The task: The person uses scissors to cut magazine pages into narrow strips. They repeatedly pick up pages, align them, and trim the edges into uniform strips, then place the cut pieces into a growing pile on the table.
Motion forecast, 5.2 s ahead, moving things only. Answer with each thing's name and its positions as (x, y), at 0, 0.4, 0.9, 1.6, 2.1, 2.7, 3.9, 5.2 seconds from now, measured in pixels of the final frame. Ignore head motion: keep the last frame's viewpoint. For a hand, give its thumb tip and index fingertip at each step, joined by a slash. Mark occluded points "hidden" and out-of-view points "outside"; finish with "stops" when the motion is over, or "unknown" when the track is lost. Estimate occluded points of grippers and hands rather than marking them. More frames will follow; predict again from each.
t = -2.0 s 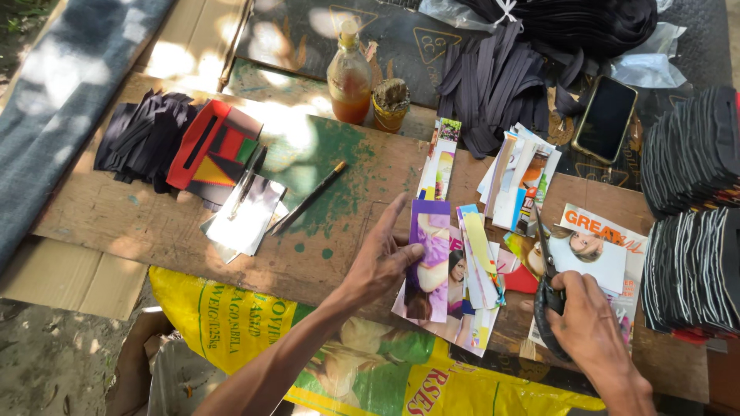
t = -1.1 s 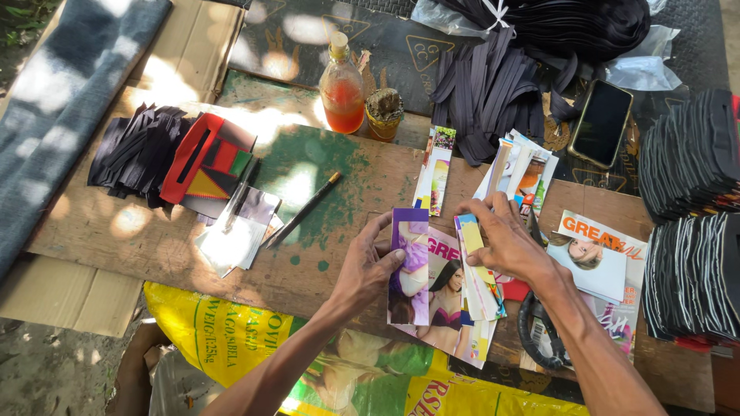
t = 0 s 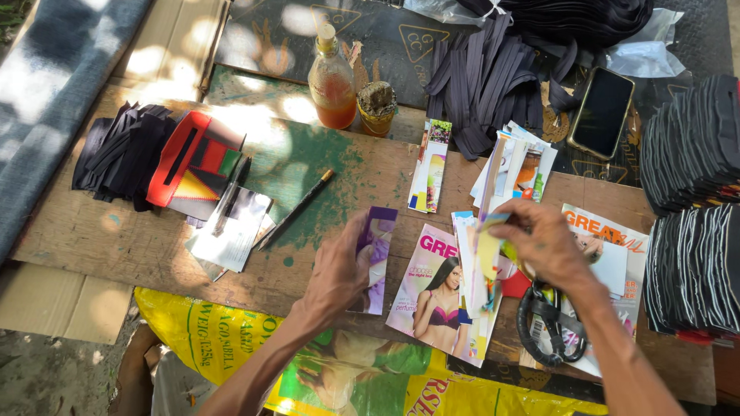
purple magazine strip with pink-edged back: (375, 261) (369, 262) (369, 262) (369, 262) (369, 262) (369, 262) (386, 283) (434, 274)
yellow and blue paper offcuts: (488, 257) (461, 204) (433, 169) (425, 173) stops
pale blue-tipped paper offcut: (465, 254) (465, 254) (473, 272) (436, 171) (430, 170) (430, 170) (430, 170) hidden
narrow yellow and white offcuts with navy patch: hidden hidden (468, 313) (468, 313) (472, 280) (463, 276) (596, 269) (596, 269)
left hand: (370, 249)/(368, 212) (451, 205)/(453, 194) (426, 161)/(423, 152) (432, 161)/(425, 137) (451, 220)/(450, 195) (454, 250)/(463, 228) (382, 258)/(373, 217) (412, 278)/(420, 260)
right hand: (491, 235)/(488, 227) (481, 180)/(481, 161) (465, 259)/(466, 221) (475, 232)/(481, 203) (469, 257)/(472, 227) (463, 302)/(481, 265) (420, 292)/(424, 268) (467, 255)/(462, 244)

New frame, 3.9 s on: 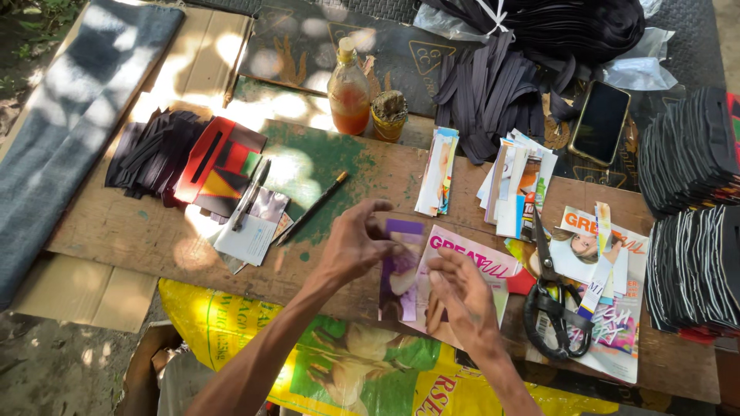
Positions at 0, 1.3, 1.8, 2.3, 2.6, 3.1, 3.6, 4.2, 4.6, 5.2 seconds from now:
purple magazine strip with pink-edged back: (401, 270) (447, 258) (447, 260) (447, 256) (450, 256) (469, 259) (595, 248) stops
stack of pink-topped magazine pieces: hidden hidden hidden hidden (439, 254) (431, 242) (445, 256) (459, 264) (415, 259) (423, 255)
left hand: (398, 247)/(390, 209) (427, 263)/(435, 248) (425, 247)/(435, 249) (430, 249)/(420, 221) (432, 251)/(435, 241) (426, 240)/(429, 231) (437, 252)/(438, 221) (455, 264)/(458, 231) (415, 250)/(399, 208) (423, 246)/(406, 202)
right hand: (434, 279)/(437, 258) (479, 244)/(474, 233) (477, 250)/(473, 240) (475, 247)/(471, 237) (467, 249)/(469, 235) (478, 269)/(483, 258) (518, 272)/(517, 247) (472, 242)/(474, 223) (537, 236)/(560, 204) (554, 240)/(582, 219)

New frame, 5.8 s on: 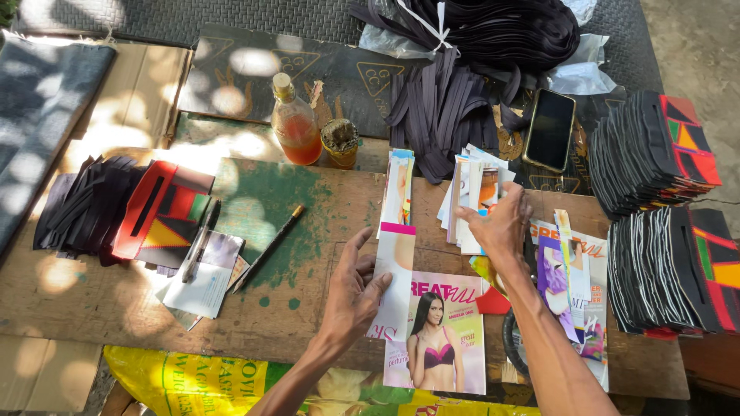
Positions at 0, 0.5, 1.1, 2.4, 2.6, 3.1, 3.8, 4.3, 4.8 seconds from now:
stack of pink-topped magazine pieces: (391, 282) (392, 275) (393, 277) (408, 293) (419, 296) (401, 306) (372, 287) stops
blue, white and orange paper strip: (487, 208) (476, 239) (494, 218) (420, 298) (428, 299) (411, 310) (373, 289) stops
left hand: (389, 275)/(370, 228) (391, 269)/(380, 229) (391, 270)/(375, 229) (427, 289)/(430, 273) (430, 325)/(438, 292) (413, 303)/(421, 284) (329, 297)/(327, 276) (345, 298)/(344, 270) (326, 305)/(332, 248)
right hand: (457, 209)/(506, 183) (486, 228)/(487, 225) (500, 199)/(510, 197) (430, 250)/(436, 223) (437, 244)/(432, 222) (395, 271)/(404, 237) (399, 297)/(403, 269) (396, 295)/(409, 260) (407, 292)/(416, 255)

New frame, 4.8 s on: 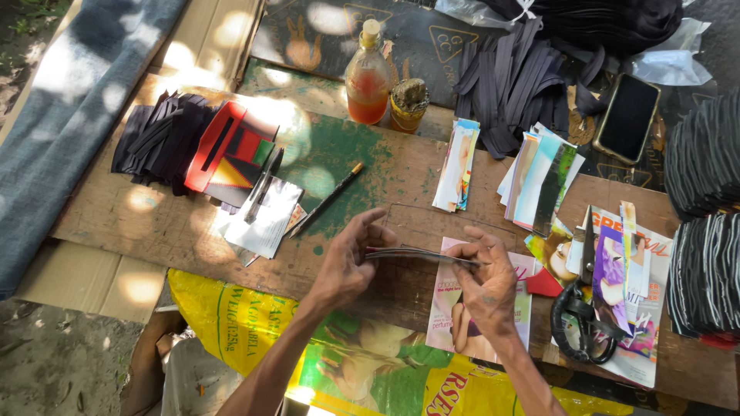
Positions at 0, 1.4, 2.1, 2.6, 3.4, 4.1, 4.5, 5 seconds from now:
stack of pink-topped magazine pieces: (421, 254) (401, 252) (401, 250) (416, 251) (428, 266) (431, 262) (436, 275) (438, 267)
blue, white and orange paper strip: (421, 257) (401, 254) (401, 251) (416, 252) (425, 263) (429, 259) (433, 271) (435, 264)
left hand: (372, 267)/(384, 212) (357, 256)/(378, 218) (360, 254)/(383, 225) (393, 261)/(396, 259) (427, 271)/(431, 254) (430, 274)/(434, 246) (433, 282)/(435, 254) (434, 279)/(439, 244)
right hand: (452, 267)/(467, 231) (424, 259)/(433, 224) (418, 257)/(426, 225) (418, 257)/(427, 225) (445, 272)/(461, 236) (440, 303)/(455, 241) (448, 296)/(460, 232) (458, 293)/(476, 230)

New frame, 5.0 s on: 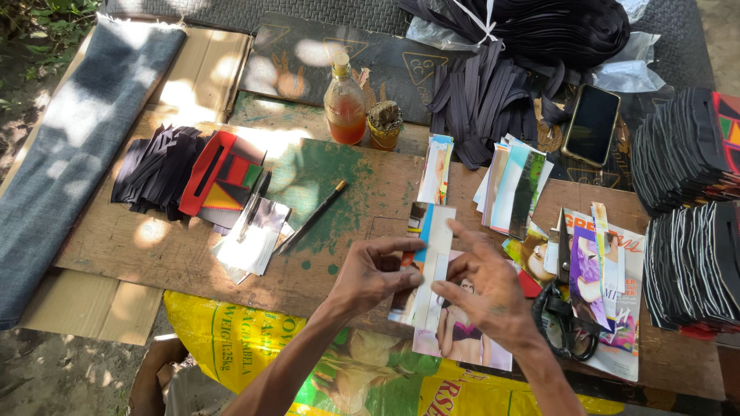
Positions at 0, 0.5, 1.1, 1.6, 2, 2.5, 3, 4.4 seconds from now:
black-handled scissors: (562, 291) (560, 292) (588, 297) (582, 319) (524, 301) (487, 268) (484, 270) (455, 338)
purple magazine strip with pink-edged back: (587, 277) (587, 277) (611, 279) (600, 302) stops
stack of pink-topped magazine pieces: (422, 266) (404, 211) (412, 202) (408, 200) (423, 219) (441, 237) (436, 239) (425, 174)
blue, white and orange paper strip: (419, 263) (399, 210) (407, 202) (403, 200) (417, 218) (433, 235) (429, 237) (418, 174)
left hand: (419, 278)/(422, 244) (403, 226)/(402, 192) (408, 218)/(406, 184) (406, 218)/(403, 183) (422, 236)/(420, 198) (437, 257)/(438, 218) (425, 256)/(428, 213) (418, 196)/(414, 147)
right hand: (442, 290)/(456, 229) (553, 329)/(585, 303) (607, 343)/(591, 325) (574, 397)/(543, 342) (497, 327)/(497, 327) (454, 287)/(455, 302) (449, 291)/(450, 297) (427, 369)/(436, 329)

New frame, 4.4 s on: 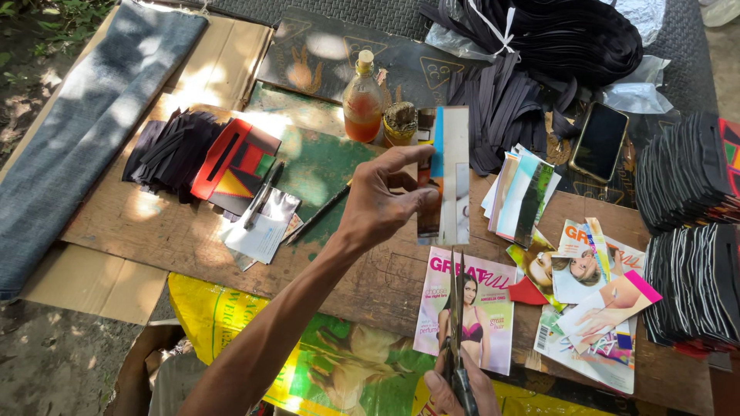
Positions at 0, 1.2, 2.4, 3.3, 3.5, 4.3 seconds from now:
black-handled scissors: (456, 341) (452, 323) (452, 319) (452, 319) (455, 317) (458, 315)
stack of pink-topped magazine pieces: (443, 176) (457, 206) (455, 208) (460, 215) (465, 231) (468, 237)
blue, white and orange paper strip: (436, 176) (449, 204) (448, 207) (452, 214) (457, 230) (460, 236)
left hand: (434, 197)/(433, 149) (447, 223)/(447, 178) (448, 225)/(446, 180) (449, 233)/(449, 189) (455, 246)/(457, 198) (459, 252)/(460, 201)
right hand: (427, 370)/(436, 332) (424, 347)/(433, 342) (426, 347)/(437, 358) (423, 347)/(435, 360) (425, 343)/(434, 348) (432, 343)/(431, 335)

